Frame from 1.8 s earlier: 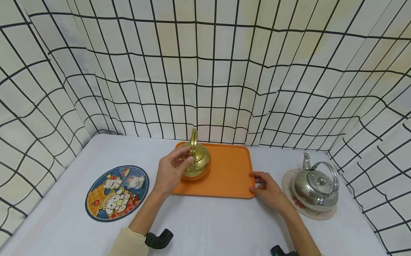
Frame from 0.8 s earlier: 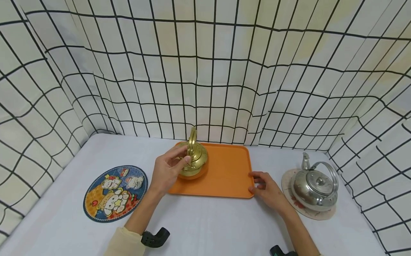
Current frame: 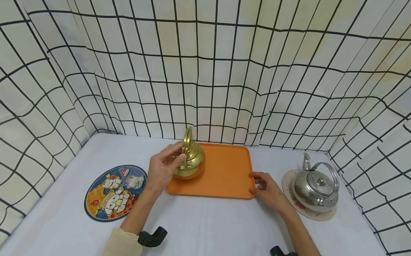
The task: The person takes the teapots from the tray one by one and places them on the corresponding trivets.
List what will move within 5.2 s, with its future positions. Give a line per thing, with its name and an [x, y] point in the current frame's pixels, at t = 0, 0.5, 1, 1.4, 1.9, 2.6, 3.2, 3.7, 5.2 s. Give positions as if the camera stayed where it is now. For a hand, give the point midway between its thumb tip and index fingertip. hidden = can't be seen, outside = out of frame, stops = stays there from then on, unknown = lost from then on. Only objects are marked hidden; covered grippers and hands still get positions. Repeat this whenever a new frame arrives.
gold teapot: [188, 159] [185, 158] [182, 159] [178, 158] [174, 159] [169, 159] [165, 160] [160, 161] [151, 164]
left hand: [178, 149] [175, 148] [172, 147] [168, 147] [163, 146] [157, 146] [152, 144] [146, 145] [135, 147]

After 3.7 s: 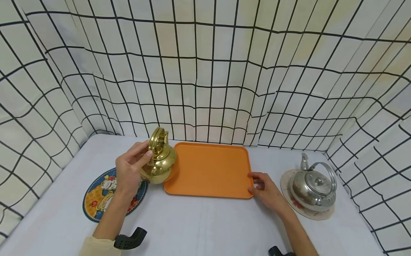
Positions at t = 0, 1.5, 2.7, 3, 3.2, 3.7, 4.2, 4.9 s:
gold teapot: [159, 161] [150, 165] [141, 168] [140, 169] [138, 169] [132, 170] [126, 173] [120, 177]
left hand: [145, 145] [134, 147] [124, 149] [122, 151] [120, 151] [112, 152] [106, 153] [96, 156]

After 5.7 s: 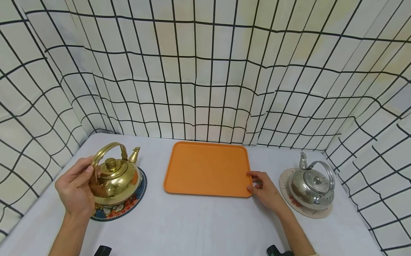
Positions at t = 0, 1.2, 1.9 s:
left hand: [88, 158] [77, 172] [79, 170]

